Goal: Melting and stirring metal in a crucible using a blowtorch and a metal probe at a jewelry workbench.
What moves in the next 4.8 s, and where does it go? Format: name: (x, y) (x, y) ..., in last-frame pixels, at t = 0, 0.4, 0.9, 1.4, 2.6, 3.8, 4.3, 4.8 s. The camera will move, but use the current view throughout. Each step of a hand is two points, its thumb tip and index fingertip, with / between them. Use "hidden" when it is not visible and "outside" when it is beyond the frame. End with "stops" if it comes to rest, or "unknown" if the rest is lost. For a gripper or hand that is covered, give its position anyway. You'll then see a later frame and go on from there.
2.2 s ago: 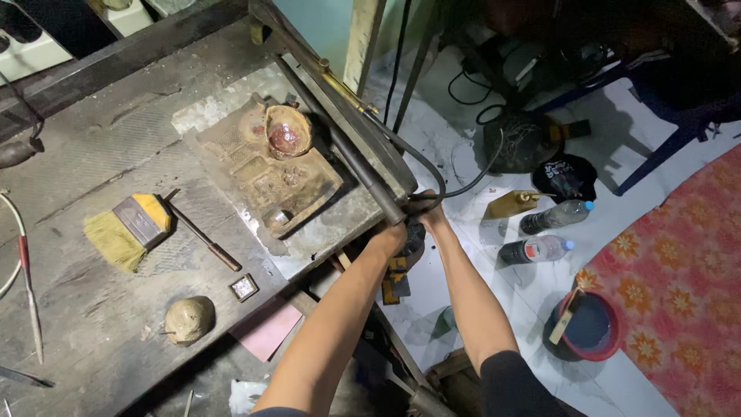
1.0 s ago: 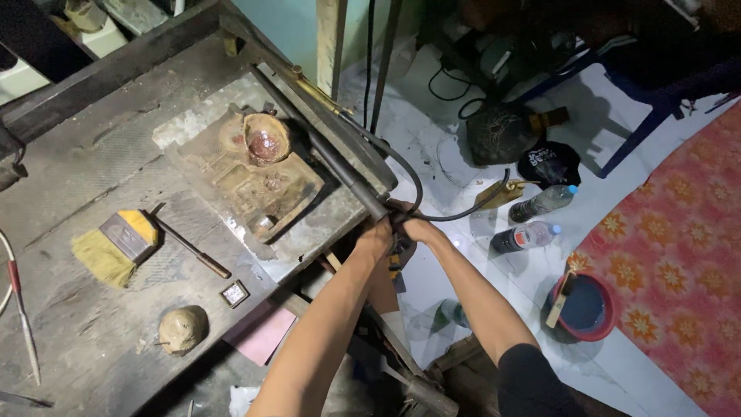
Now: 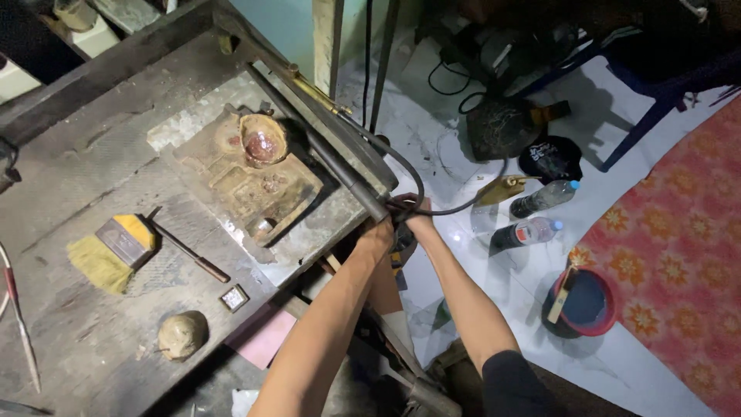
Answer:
brass blowtorch: (287, 70) (287, 70) (287, 70) (287, 70) (287, 70) (295, 76) (308, 178) (298, 166)
black rubber gas hose: (417, 211) (416, 213) (407, 228) (406, 229) (411, 228) hidden (395, 261) (387, 257)
left hand: (388, 225)/(395, 210) (392, 227)/(395, 214) (390, 228)/(394, 214) (393, 235)/(395, 223) (406, 237)/(401, 235) (378, 321)/(382, 306) (344, 227)/(349, 212) (338, 226)/(343, 211)
right hand: (393, 209)/(386, 208) (397, 221)/(392, 218) (502, 267)/(496, 260) (506, 279)/(501, 269) (395, 256)/(397, 245) (318, 124)/(349, 133) (415, 238)/(398, 247) (386, 255)/(380, 249)

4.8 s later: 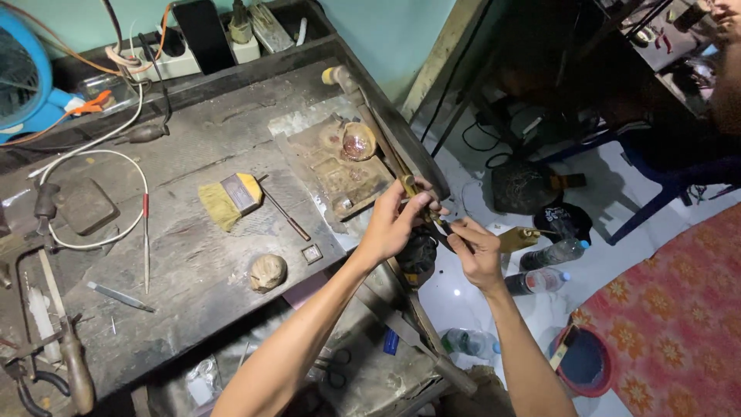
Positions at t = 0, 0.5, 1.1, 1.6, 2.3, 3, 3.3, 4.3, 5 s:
brass blowtorch: (390, 156) (385, 157) (388, 156) (399, 164) (398, 214) (402, 220) (408, 227) (432, 254) (431, 259)
black rubber gas hose: (448, 235) (445, 236) (439, 252) (439, 274) (447, 314) (437, 321) (439, 326) hidden hidden
blue lighter: (391, 341) (391, 341) (391, 341) (393, 334) (394, 327) (406, 384) (464, 328) hidden (402, 214)
left hand: (429, 194)/(431, 186) (421, 195)/(421, 189) (412, 198)/(420, 204) (424, 207)/(424, 195) (417, 264)/(427, 249) (415, 271)/(422, 249) (423, 278)/(428, 262) (450, 315)/(439, 289) (449, 316)/(438, 299)
right hand: (448, 233)/(444, 228) (443, 233)/(440, 227) (429, 250)/(433, 250) (436, 259)/(436, 260) (386, 370)/(386, 354) (401, 394)/(409, 389) (464, 349)/(482, 350) (386, 206)/(393, 193) (379, 222)/(386, 206)

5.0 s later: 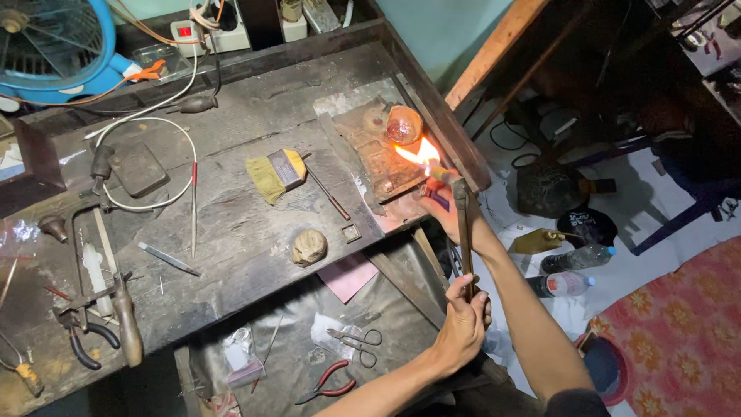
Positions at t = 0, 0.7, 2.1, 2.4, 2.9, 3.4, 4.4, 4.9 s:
brass blowtorch: (465, 246) (456, 250) (440, 239) (439, 237) (473, 237) (479, 229) (483, 235) (471, 234)
blue lighter: (438, 199) (347, 314) stops
steel tweezers: (169, 258) (169, 258) (169, 258) (169, 258) (169, 258) (172, 259) (332, 213) (338, 214)
left hand: (485, 300)/(476, 281) (482, 299)/(472, 288) (358, 319)/(360, 311) (336, 327)/(351, 316) (286, 229)/(291, 223) (134, 267)/(163, 245) (321, 215)/(333, 205) (331, 216)/(328, 214)
right hand: (421, 202)/(429, 186) (424, 250)/(417, 256) (455, 274)/(458, 264) (454, 271)/(458, 265) (477, 277)/(485, 273) (482, 276)/(488, 274) (486, 279)/(493, 275) (477, 277)/(486, 273)

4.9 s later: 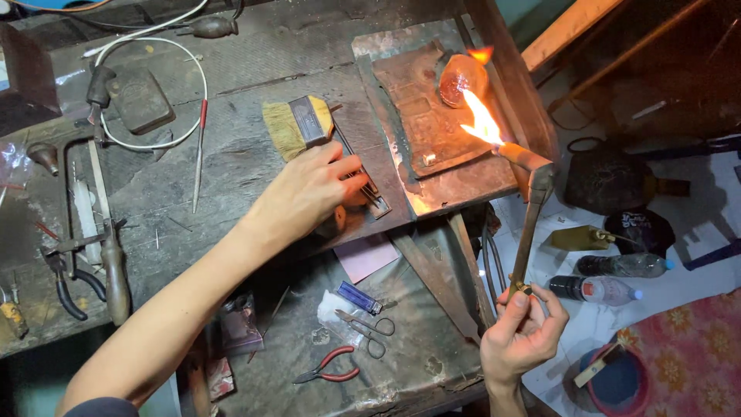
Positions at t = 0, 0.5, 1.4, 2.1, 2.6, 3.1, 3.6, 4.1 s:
brass blowtorch: (526, 239) (521, 238) (518, 239) (516, 237) (512, 236) stops
steel tweezers: (364, 188) (363, 188) (355, 195) (360, 222) (360, 221) (359, 219) stops
small square metal frame: (379, 207) (376, 206) (366, 204) stops
left hand: (355, 192)/(351, 189) (356, 190)/(345, 191) (331, 208)/(341, 194) (363, 231)/(356, 244) (363, 228)/(352, 241) (363, 226)/(352, 243) (360, 224)/(353, 241) (358, 222)/(349, 237)

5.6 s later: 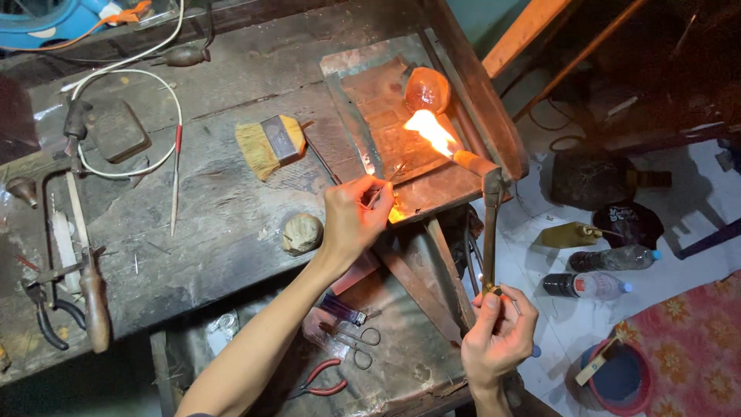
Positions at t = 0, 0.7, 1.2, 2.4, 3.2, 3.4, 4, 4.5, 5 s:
brass blowtorch: (490, 237) (484, 236) (484, 237) (482, 238) (481, 237) (479, 238) (465, 247) stops
steel tweezers: (383, 185) (379, 186) (377, 184) (377, 186) (376, 187) (375, 186) (323, 185) (363, 180) (368, 180)
left hand: (386, 187)/(385, 201) (381, 189)/(377, 201) (379, 189)/(375, 202) (379, 190)/(377, 199) (379, 191)/(376, 201) (377, 192)/(375, 199) (327, 192)/(323, 192) (365, 184)/(364, 190) (369, 184)/(365, 197)

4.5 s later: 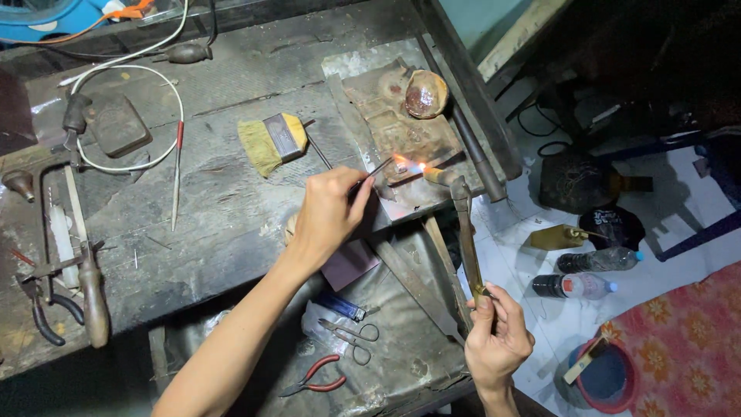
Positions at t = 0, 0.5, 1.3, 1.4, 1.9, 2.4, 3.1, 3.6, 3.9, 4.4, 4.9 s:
steel tweezers: (370, 175) (375, 174) (377, 177) (377, 178) (377, 178) (271, 193) (217, 212) stops
left hand: (371, 180)/(369, 186) (375, 179)/(370, 192) (377, 183)/(377, 188) (377, 183)/(377, 188) (375, 183)/(375, 185) (297, 179)/(295, 180) (246, 242)/(235, 245) (302, 306)/(328, 292) (317, 318)/(324, 301) unknown

